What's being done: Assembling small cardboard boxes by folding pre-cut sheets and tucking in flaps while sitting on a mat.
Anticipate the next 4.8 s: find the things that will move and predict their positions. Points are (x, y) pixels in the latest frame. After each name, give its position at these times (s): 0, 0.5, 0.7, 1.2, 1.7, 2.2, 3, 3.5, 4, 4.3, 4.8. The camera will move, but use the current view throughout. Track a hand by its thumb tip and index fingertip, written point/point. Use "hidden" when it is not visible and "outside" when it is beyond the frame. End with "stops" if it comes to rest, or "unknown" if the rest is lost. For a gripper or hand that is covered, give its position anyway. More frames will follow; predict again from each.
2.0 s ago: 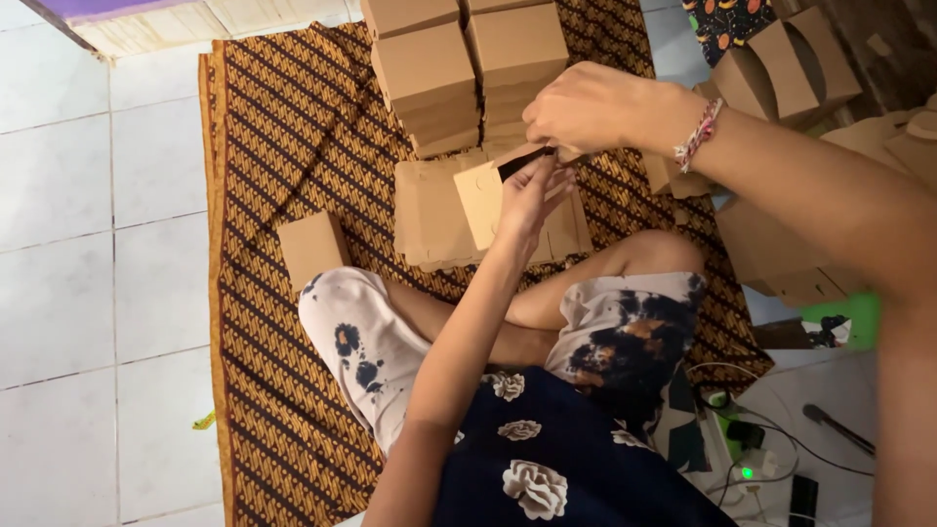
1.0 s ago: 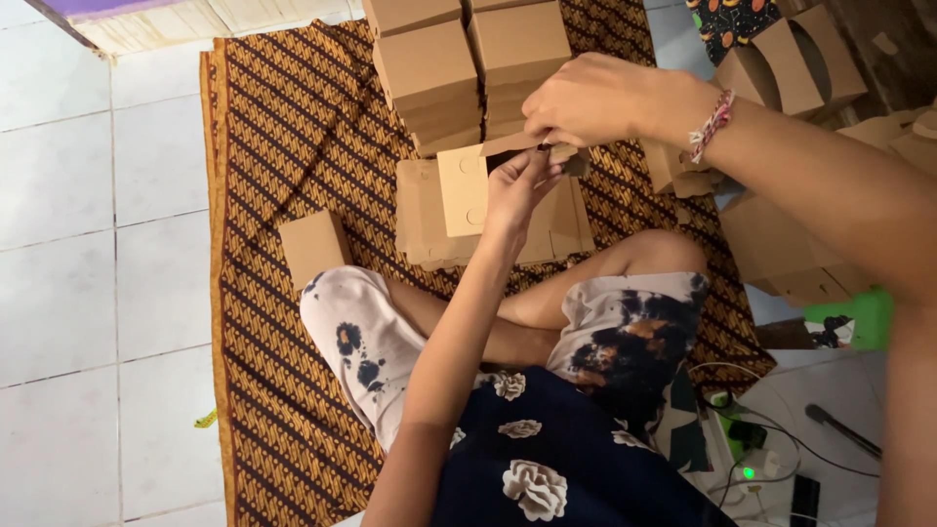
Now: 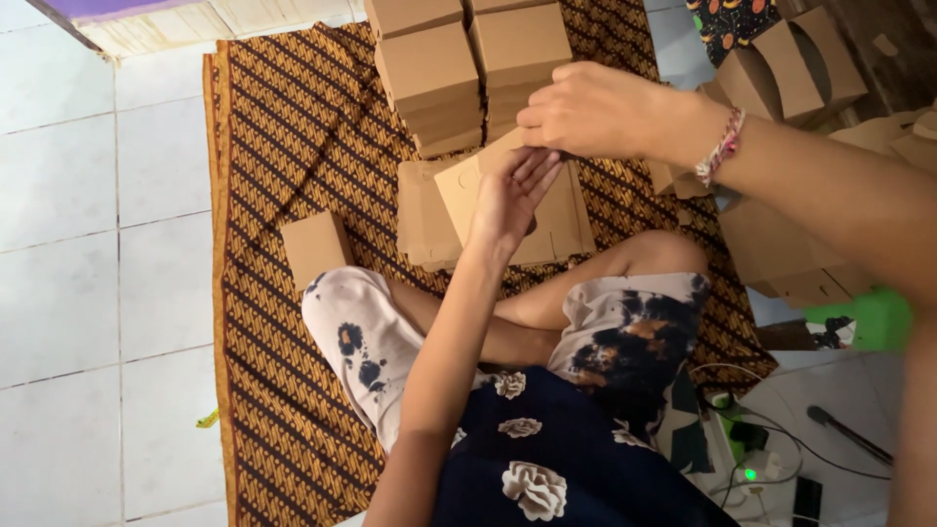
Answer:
brown cardboard box with scalloped lid: (483, 181) (479, 174) (475, 170) (471, 160) (520, 139) (524, 156) (514, 173) (535, 143) (522, 122) (517, 126) (508, 133)
left hand: (517, 155)/(542, 146) (530, 152)/(544, 156) (531, 152)/(543, 153) (511, 145)/(520, 136) (486, 154)/(500, 140) (447, 144)/(460, 131) (430, 151)/(438, 139) (341, 179)/(352, 153) (421, 178)/(432, 146) (437, 194)/(477, 175) (453, 173)/(447, 160)
right hand: (548, 133)/(541, 135) (560, 129)/(556, 125) (560, 125)/(558, 125) (546, 149)/(532, 131) (601, 147)/(632, 56) (593, 100)/(586, 59) (591, 129)/(578, 72) (620, 75)/(608, 36) (619, 64)/(604, 34) (620, 70)/(610, 37) (581, 102)/(588, 41)

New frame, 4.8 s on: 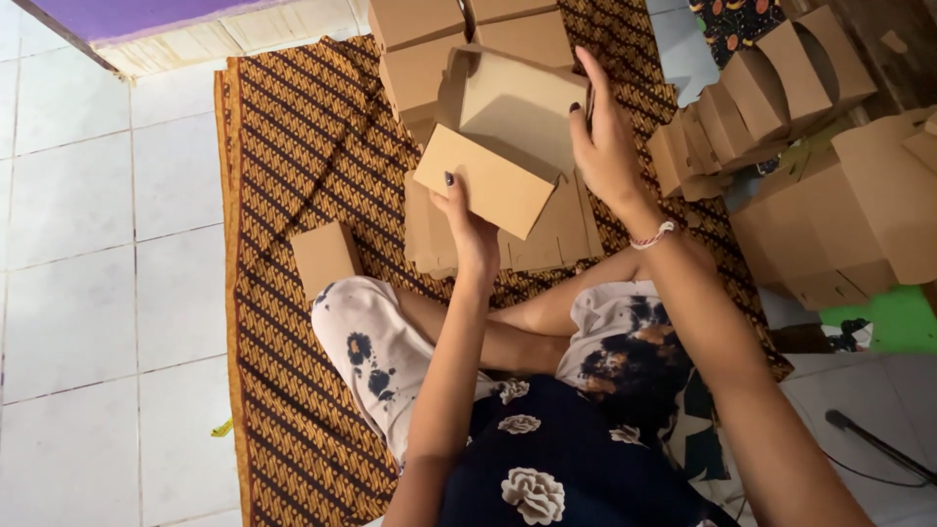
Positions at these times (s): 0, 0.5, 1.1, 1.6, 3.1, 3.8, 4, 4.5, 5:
brown cardboard box with scalloped lid: (505, 143) (492, 161) (490, 165) (486, 168) (507, 168) (484, 192) (491, 207) (484, 198) (378, 187)
small closed brown cardboard box: (325, 258) (325, 258) (325, 258) (325, 258) (325, 258) (325, 258) (325, 258) (303, 244) (325, 249)
left hand: (452, 185)/(447, 171) (458, 180)/(439, 167) (443, 166)/(437, 177) (442, 167)/(438, 180) (464, 172)/(425, 141) (383, 202)/(325, 194) (301, 207)/(248, 214) (356, 269)/(296, 240) (365, 281)/(313, 240)
right hand: (577, 110)/(582, 51) (564, 148)/(542, 99) (572, 172)/(539, 131) (568, 184)/(530, 134) (539, 195)/(570, 163) (510, 195)/(538, 175) (522, 208)/(544, 193) (517, 203)/(532, 202) (402, 179)/(435, 171)

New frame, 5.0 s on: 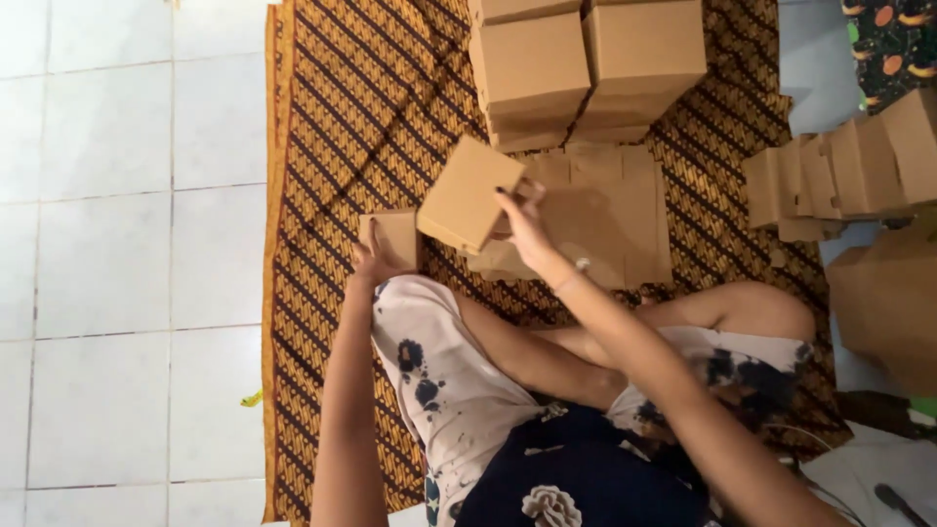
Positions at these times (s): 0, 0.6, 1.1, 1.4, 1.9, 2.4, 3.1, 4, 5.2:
brown cardboard box with scalloped lid: (470, 193) (415, 153) (403, 167) (383, 174) stops
pre-cut brown cardboard sheet: (571, 214) (571, 214) (571, 214) (571, 214) (571, 214) (566, 226) (569, 221) (582, 232) (638, 388)
left hand: (420, 272)/(369, 219) (419, 270)/(378, 219) (416, 266)/(379, 220) (412, 243)/(358, 204) (410, 247)/(402, 218) (409, 251)/(399, 229) (408, 250)/(398, 230) (408, 249)/(399, 229) (550, 301)/(589, 267)
right hand: (495, 184)/(527, 175) (429, 146)/(451, 121) (426, 202)/(434, 171) (505, 224)/(502, 198) (608, 236)/(640, 232) (616, 235)/(660, 223) (643, 231)/(647, 232) (644, 224)/(649, 203) (676, 314)/(651, 259)

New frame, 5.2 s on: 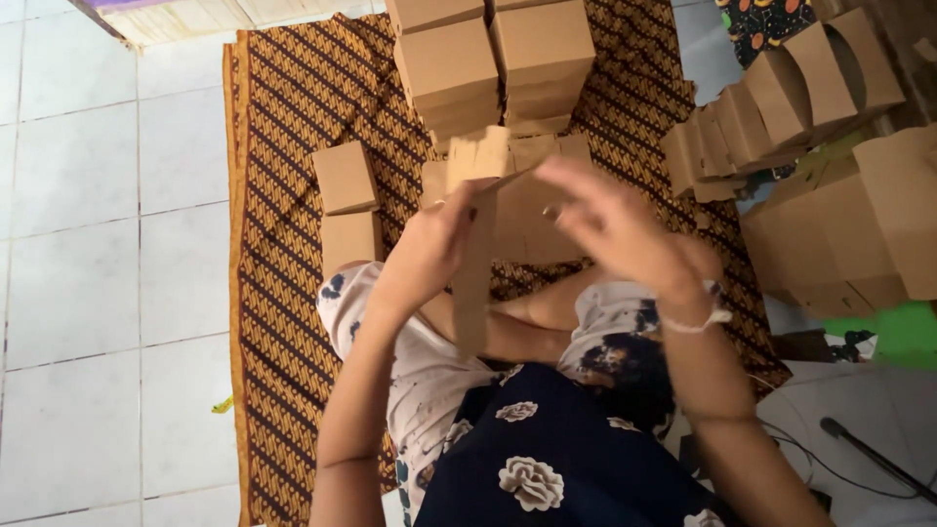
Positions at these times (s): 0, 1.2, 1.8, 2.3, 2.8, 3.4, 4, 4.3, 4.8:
pre-cut brown cardboard sheet: (480, 205) (517, 185) (541, 158) (525, 101) (525, 104) (502, 108) (492, 123) (491, 132) (488, 137)
left hand: (465, 218)/(490, 184) (493, 161)/(460, 224) (496, 155)/(496, 159) (559, 161)/(554, 122) (563, 160)/(556, 121) (548, 157)/(535, 121) (546, 175)/(538, 127) (560, 176)/(546, 129) (576, 186)/(550, 136)
right hand: (566, 215)/(534, 167) (596, 174)/(601, 180) (625, 134)/(621, 140) (608, 121)/(624, 113) (596, 118)/(607, 106) (573, 126)/(585, 110) (574, 136)/(580, 126) (566, 140)/(573, 134) (555, 141)/(564, 135)

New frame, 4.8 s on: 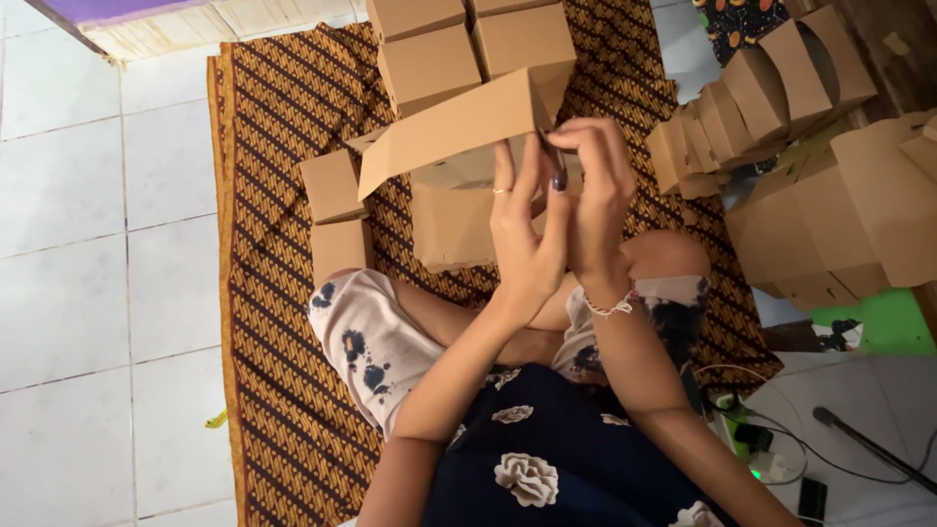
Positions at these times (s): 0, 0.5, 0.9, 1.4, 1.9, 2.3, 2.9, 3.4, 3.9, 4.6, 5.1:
pre-cut brown cardboard sheet: (461, 139) (523, 158) (518, 156) (398, 185) (423, 162) (420, 176) (453, 190) (453, 187) stops
left hand: (557, 186)/(530, 137) (434, 192)/(450, 157) (431, 179)/(450, 155) (491, 212)/(476, 186) (504, 223)/(485, 196) (498, 214)/(485, 212) (507, 174)/(521, 160) (503, 170)/(512, 150) (500, 176)/(511, 160) (499, 185)/(510, 166) (478, 177)/(491, 169)
right hand: (536, 142)/(543, 136) (636, 145)/(633, 151) (625, 158)/(630, 159) (513, 240)/(519, 194) (485, 188)/(478, 192) (485, 177)/(477, 172) (511, 143)/(516, 140) (522, 142)/(524, 139) (517, 145)/(518, 139) (530, 152)/(535, 150) (545, 149)/(547, 145)

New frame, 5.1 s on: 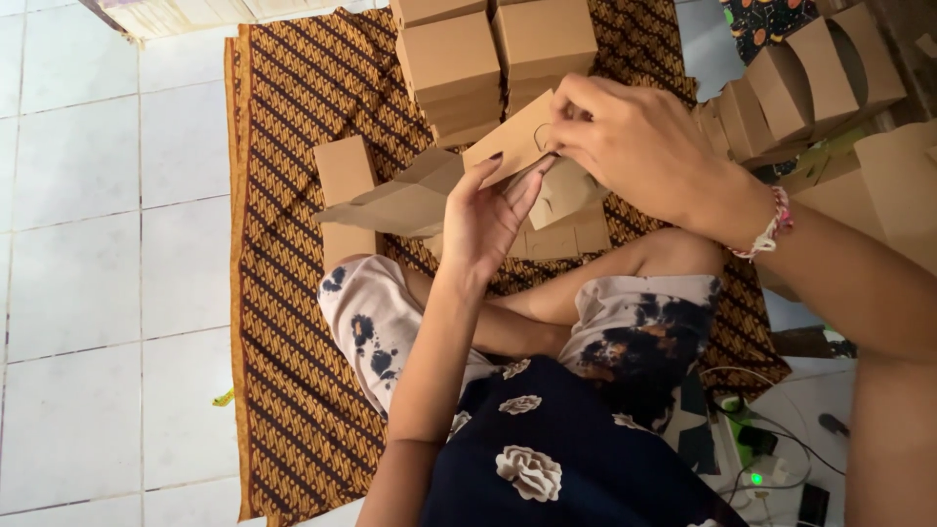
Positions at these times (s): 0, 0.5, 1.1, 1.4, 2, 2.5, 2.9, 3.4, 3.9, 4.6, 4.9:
pre-cut brown cardboard sheet: (476, 173) (472, 172) (470, 190) (477, 191) (534, 159) (500, 148) (487, 181) (494, 177) (495, 182) (489, 181) (482, 178)
left hand: (495, 165)/(508, 159) (493, 162)/(509, 151) (524, 181)/(543, 185) (540, 189)/(568, 180) (431, 153)/(497, 145) (455, 148)/(468, 140) (525, 174)/(516, 150) (533, 178)/(532, 154) (534, 174)/(542, 152) (524, 185)/(529, 166) (516, 179)/(526, 167)
right hand: (564, 139)/(567, 135) (571, 141)/(566, 140) (529, 168)/(516, 174) (531, 160)/(532, 160) (551, 147)/(549, 151) (555, 117)/(554, 119) (563, 104)/(565, 103) (559, 132)/(558, 127) (547, 137)/(553, 139) (534, 152)/(536, 146) (530, 153)/(533, 142)

